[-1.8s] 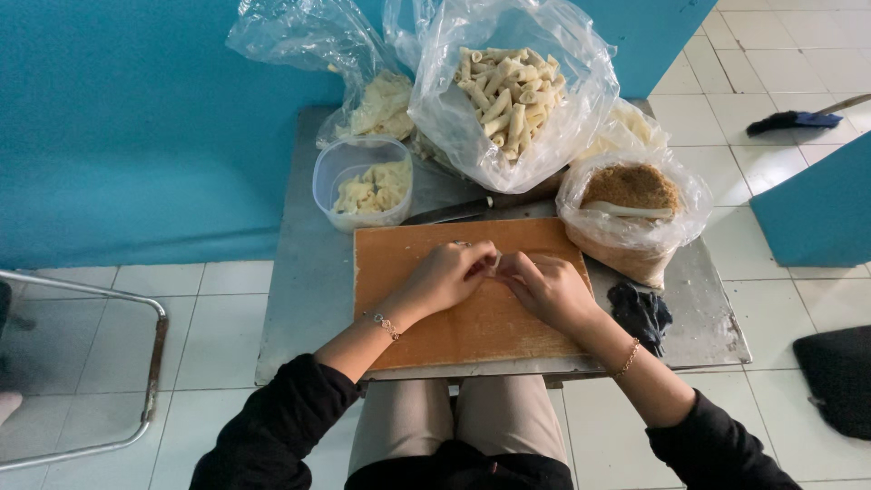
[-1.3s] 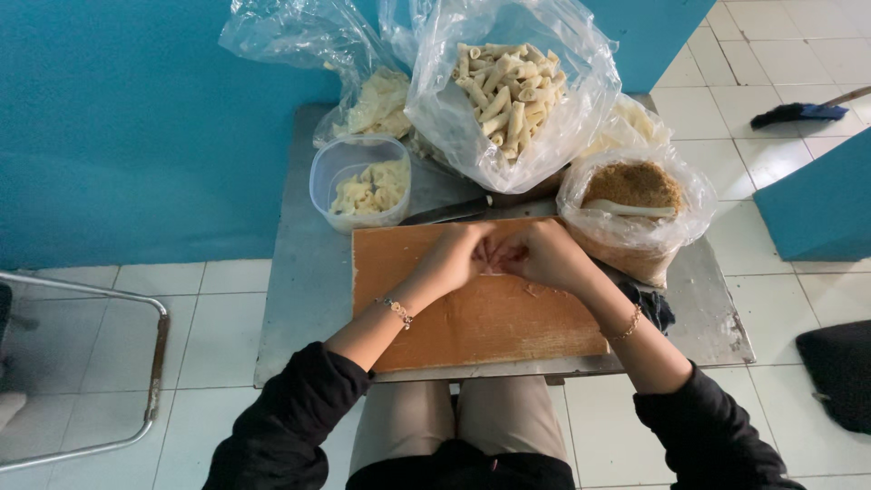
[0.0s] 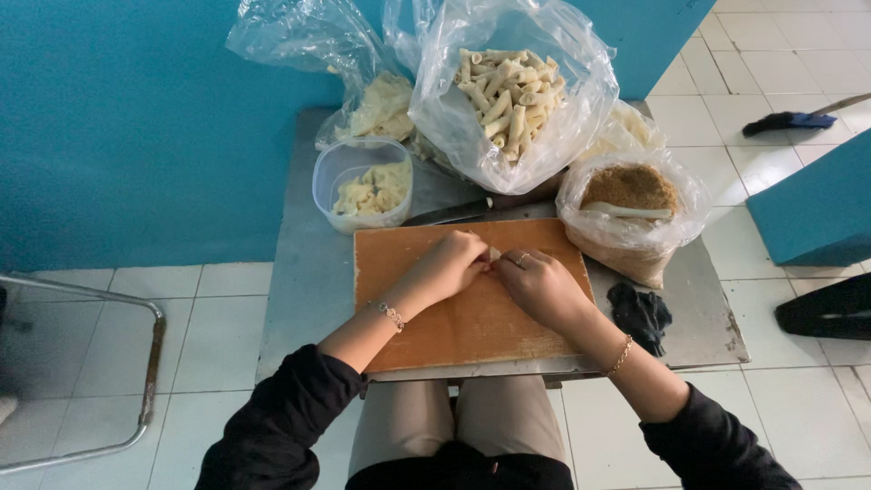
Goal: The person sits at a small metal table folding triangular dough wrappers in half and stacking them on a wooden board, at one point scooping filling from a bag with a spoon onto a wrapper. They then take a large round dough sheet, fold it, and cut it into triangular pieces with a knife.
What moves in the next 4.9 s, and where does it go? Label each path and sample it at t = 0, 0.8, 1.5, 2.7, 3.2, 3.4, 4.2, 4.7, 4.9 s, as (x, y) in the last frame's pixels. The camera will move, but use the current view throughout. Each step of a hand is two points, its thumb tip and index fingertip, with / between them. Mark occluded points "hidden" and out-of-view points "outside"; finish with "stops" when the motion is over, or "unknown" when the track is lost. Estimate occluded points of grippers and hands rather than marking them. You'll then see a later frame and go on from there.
left hand: (487, 268)/(483, 263) (479, 266)/(485, 262) (482, 269)/(489, 265) (475, 258)/(477, 249) (472, 253)/(488, 226) (471, 249)/(475, 223) (426, 288)/(430, 283) (414, 294)/(418, 292) (412, 295)/(417, 292)
right hand: (502, 277)/(497, 267) (507, 274)/(496, 265) (510, 272)/(503, 259) (508, 266)/(498, 254) (506, 251)/(503, 236) (506, 244)/(502, 224) (589, 71)/(593, 47) (640, 94)/(607, 97) (642, 100)/(604, 116)

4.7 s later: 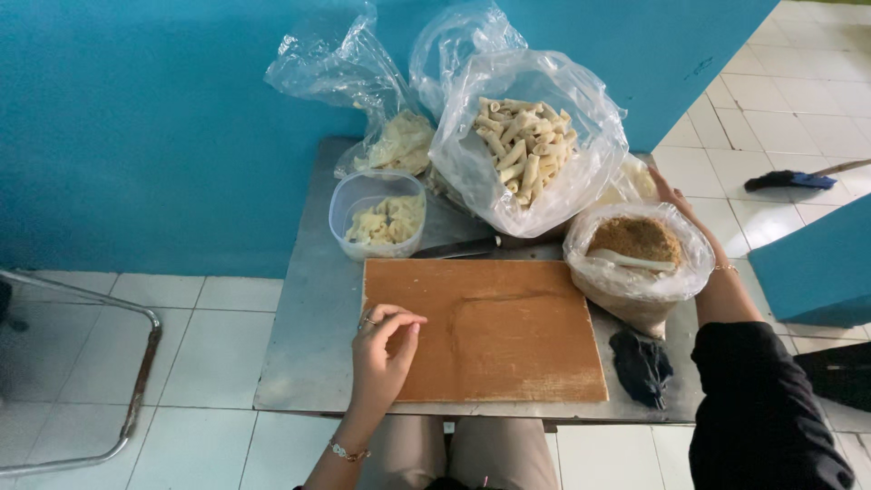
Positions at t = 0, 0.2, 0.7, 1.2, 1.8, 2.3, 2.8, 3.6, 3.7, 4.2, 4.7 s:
clear plastic bag of round dough sheets: (631, 181) (641, 182) (656, 165) (608, 297) (476, 368) (464, 361) (464, 367) (454, 362) (453, 363) (460, 361) (471, 358)
left hand: (416, 325)/(420, 323) (414, 325)/(419, 323) (415, 324)/(419, 322) (486, 386)/(475, 294) (358, 302)/(400, 287) (341, 285)/(377, 286) (417, 413)/(394, 387) (445, 416)/(388, 370) (445, 417)/(386, 368) (444, 409)/(371, 359) (448, 367)/(419, 327)
right hand: (647, 148)/(615, 148) (649, 154)/(611, 165) (647, 156)/(686, 124) (699, 279)/(682, 223) (636, 364)/(635, 336) (546, 411)/(540, 372) (577, 453)/(539, 426) (479, 405)/(443, 370) (474, 408)/(435, 369) (486, 383)/(461, 360) (491, 374)/(464, 344)

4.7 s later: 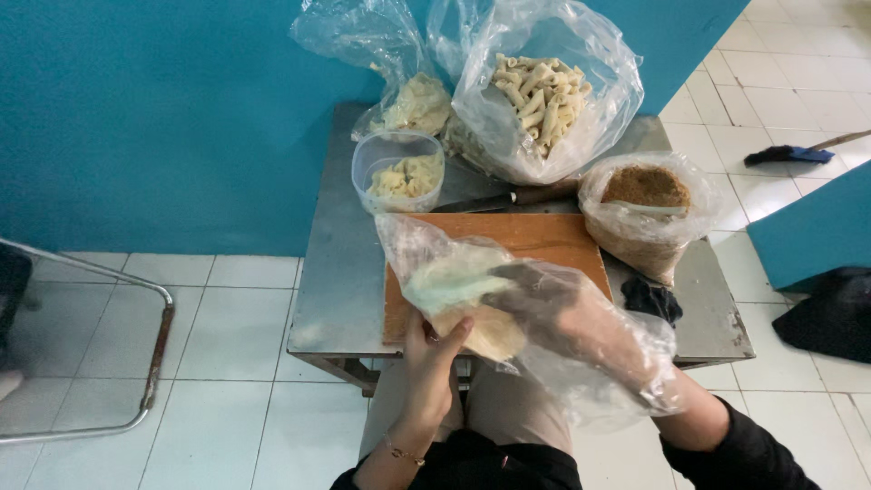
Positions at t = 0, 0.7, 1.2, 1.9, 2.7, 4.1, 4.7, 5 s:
clear plastic bag of round dough sheets: (490, 306) (420, 334) (423, 267) (275, 134) (527, 241) (634, 141) stops
stack of round dough sheets: (456, 282) (443, 375) (476, 333) (506, 248) hidden (499, 284) stops
left hand: (465, 321)/(435, 288) (313, 324)/(363, 278) (346, 228)/(365, 203) (149, 144)/(175, 96) (477, 268)/(499, 229) (480, 308)/(470, 292) (475, 268)/(467, 257) (504, 331)/(512, 309)
right hand: (510, 321)/(483, 292) (500, 421)/(474, 354) (508, 378)/(494, 331) (543, 249)/(525, 240) (682, 310)/(572, 271) (650, 233)/(658, 214) (512, 291)/(511, 273) (512, 273)/(491, 262)

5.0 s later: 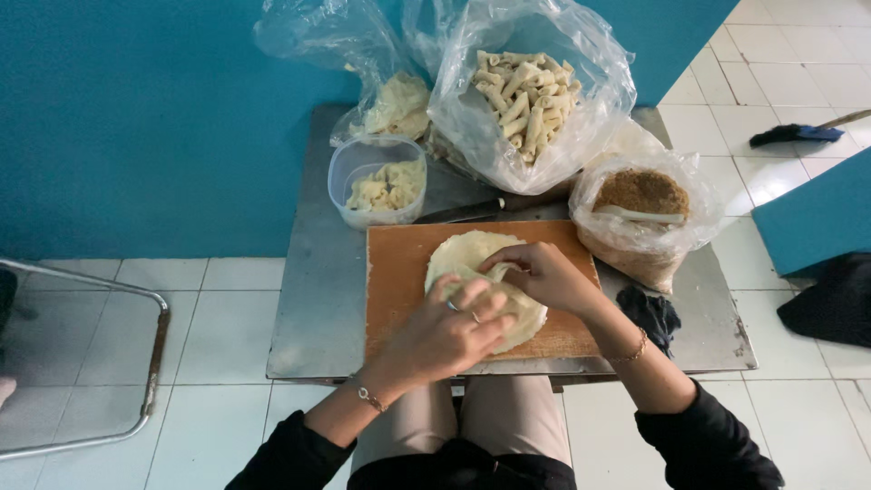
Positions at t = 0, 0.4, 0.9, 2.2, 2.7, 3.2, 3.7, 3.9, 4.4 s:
left hand: (497, 340)/(503, 319) (483, 354)/(485, 317) (480, 345)/(476, 304) (447, 355)/(468, 332) (483, 367)/(493, 314) (482, 353)/(500, 331) (500, 337)/(518, 306) (495, 333)/(512, 300) (472, 338)/(488, 318)
right hand: (505, 278)/(483, 268) (503, 250)/(485, 244) (476, 291)/(467, 268) (484, 258)/(472, 249) (499, 247)/(509, 233) (510, 205)/(501, 191) (496, 203)/(498, 203) (501, 208)/(507, 205) (496, 198)/(501, 200)

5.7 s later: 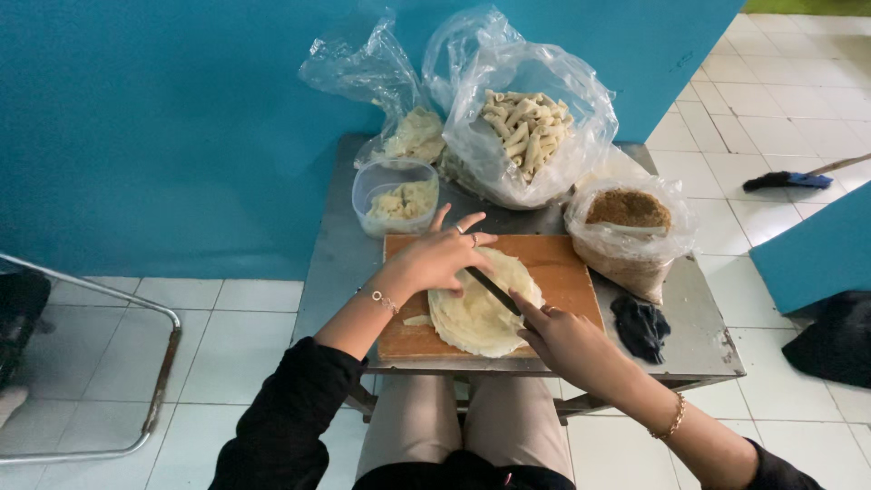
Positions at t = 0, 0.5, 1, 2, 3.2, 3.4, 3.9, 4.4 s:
knife with wooden handle: (517, 310) (510, 308) (495, 304) (498, 298) (494, 292) (497, 299) (504, 304) (506, 307)
left hand: (454, 297)/(490, 274) (450, 310)/(499, 278) (446, 323)/(519, 260) (458, 281)/(510, 261) (447, 307)/(498, 268) (449, 314)/(499, 272) (436, 307)/(491, 269) (434, 303)/(491, 268)
right hand: (525, 334)/(513, 291) (532, 337)/(502, 288) (516, 347)/(484, 293) (512, 321)/(488, 278) (509, 317)/(488, 276) (519, 334)/(494, 286) (524, 335)/(495, 287) (531, 341)/(499, 286)

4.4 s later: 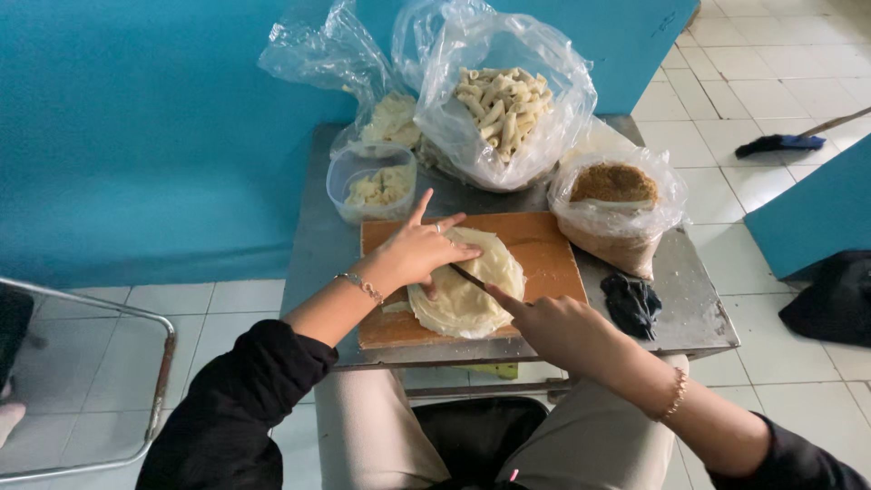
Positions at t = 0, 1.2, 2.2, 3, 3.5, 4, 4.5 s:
knife with wooden handle: (495, 293) (501, 301) (499, 298) (530, 319) (535, 328) (564, 374) (496, 321)
left hand: (425, 292)/(480, 253) (459, 318)/(508, 275) (454, 317)/(503, 269) (455, 317)/(508, 269) (474, 338)/(478, 288) (444, 323)/(458, 301) (467, 354)/(459, 321)
right hand: (524, 325)/(488, 272) (531, 331)/(497, 288) (523, 336)/(500, 287) (561, 365)/(534, 309) (574, 378)/(545, 322) (600, 425)/(573, 356) (515, 361)/(498, 303)

